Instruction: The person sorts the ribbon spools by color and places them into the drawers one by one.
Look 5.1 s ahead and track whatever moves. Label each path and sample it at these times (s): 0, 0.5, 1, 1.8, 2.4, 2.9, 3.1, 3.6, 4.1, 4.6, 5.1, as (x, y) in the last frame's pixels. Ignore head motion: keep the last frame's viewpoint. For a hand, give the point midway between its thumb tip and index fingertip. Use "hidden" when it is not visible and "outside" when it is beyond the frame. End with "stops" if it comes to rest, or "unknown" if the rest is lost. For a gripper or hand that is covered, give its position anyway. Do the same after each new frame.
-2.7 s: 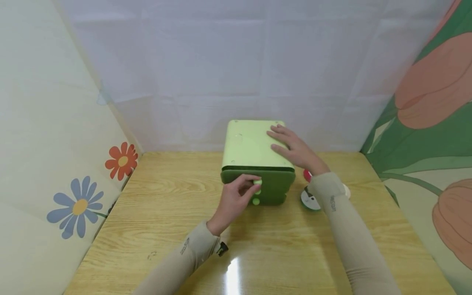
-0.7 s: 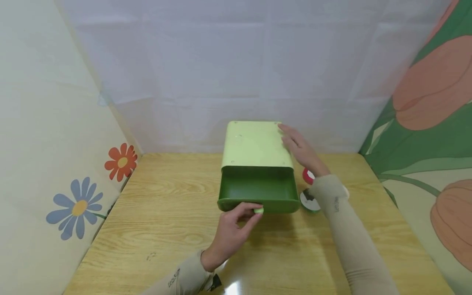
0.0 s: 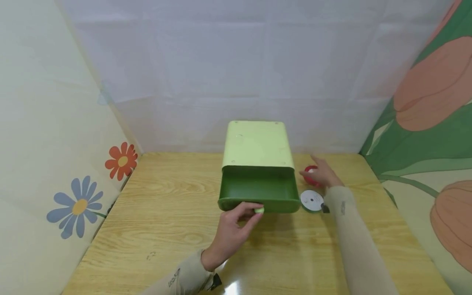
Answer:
pink ribbon spool: (313, 175) (313, 174) (313, 171) (311, 159) (315, 152) (310, 156) (305, 160) (290, 175) (283, 180) (251, 182) (251, 182)
right hand: (298, 163) (302, 174) (303, 168) (304, 153) (308, 147) (303, 151) (298, 156) (281, 171) (273, 176) stops

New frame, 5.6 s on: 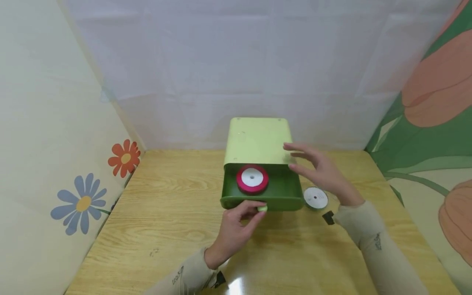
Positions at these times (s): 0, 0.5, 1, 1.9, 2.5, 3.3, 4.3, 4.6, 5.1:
green drawer with round knob: (262, 196) (262, 193) (261, 184) (261, 170) stops
left hand: (258, 211) (257, 207) (256, 194) (256, 176) (256, 176) (255, 177) (252, 181) (253, 187) (252, 192)
right hand: (279, 155) (271, 134) stops

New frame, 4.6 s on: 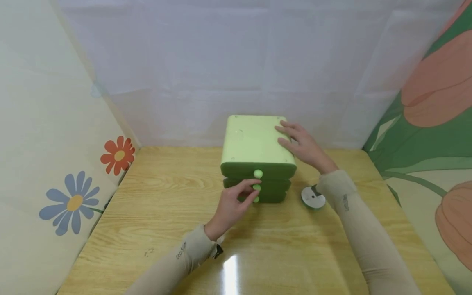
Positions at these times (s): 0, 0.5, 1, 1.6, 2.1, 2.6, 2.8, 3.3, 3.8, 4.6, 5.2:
green drawer with round knob: (257, 185) (258, 185) (257, 185) (258, 186) (257, 188) (258, 192) (258, 194) (259, 199) (260, 202) stops
left hand: (252, 187) (250, 192) (251, 191) (251, 191) (252, 195) (253, 201) (253, 204) (254, 217) (253, 224) stops

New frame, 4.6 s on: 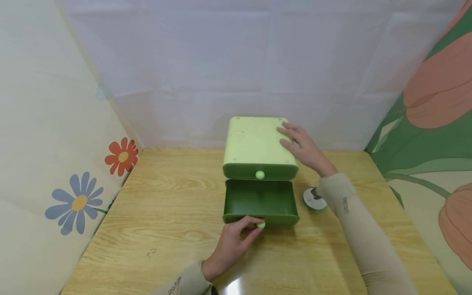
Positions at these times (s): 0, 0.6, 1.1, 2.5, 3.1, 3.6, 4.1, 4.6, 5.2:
green ribbon spool: (315, 199) (315, 199) (315, 199) (308, 192) (303, 191) (283, 201) (271, 199) (269, 199) (264, 206)

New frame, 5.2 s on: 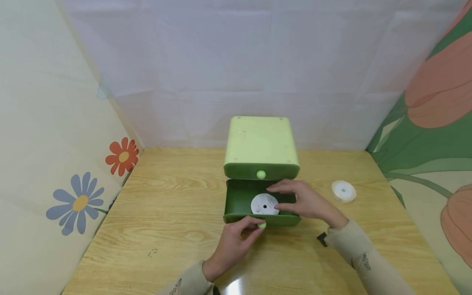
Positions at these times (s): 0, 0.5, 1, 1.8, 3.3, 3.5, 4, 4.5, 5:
green drawer with round knob: (262, 205) (261, 205) (261, 205) (262, 205) (261, 200) (261, 199) (261, 196) (260, 193) (260, 190)
green ribbon spool: (265, 206) (265, 206) (265, 206) (265, 206) (264, 197) (264, 195) (264, 189) (264, 184) hidden
left hand: (257, 228) (256, 228) (256, 228) (256, 228) (255, 218) (255, 214) (255, 207) (255, 200) (254, 195)
right hand: (263, 199) (264, 193) (275, 152) (270, 133) stops

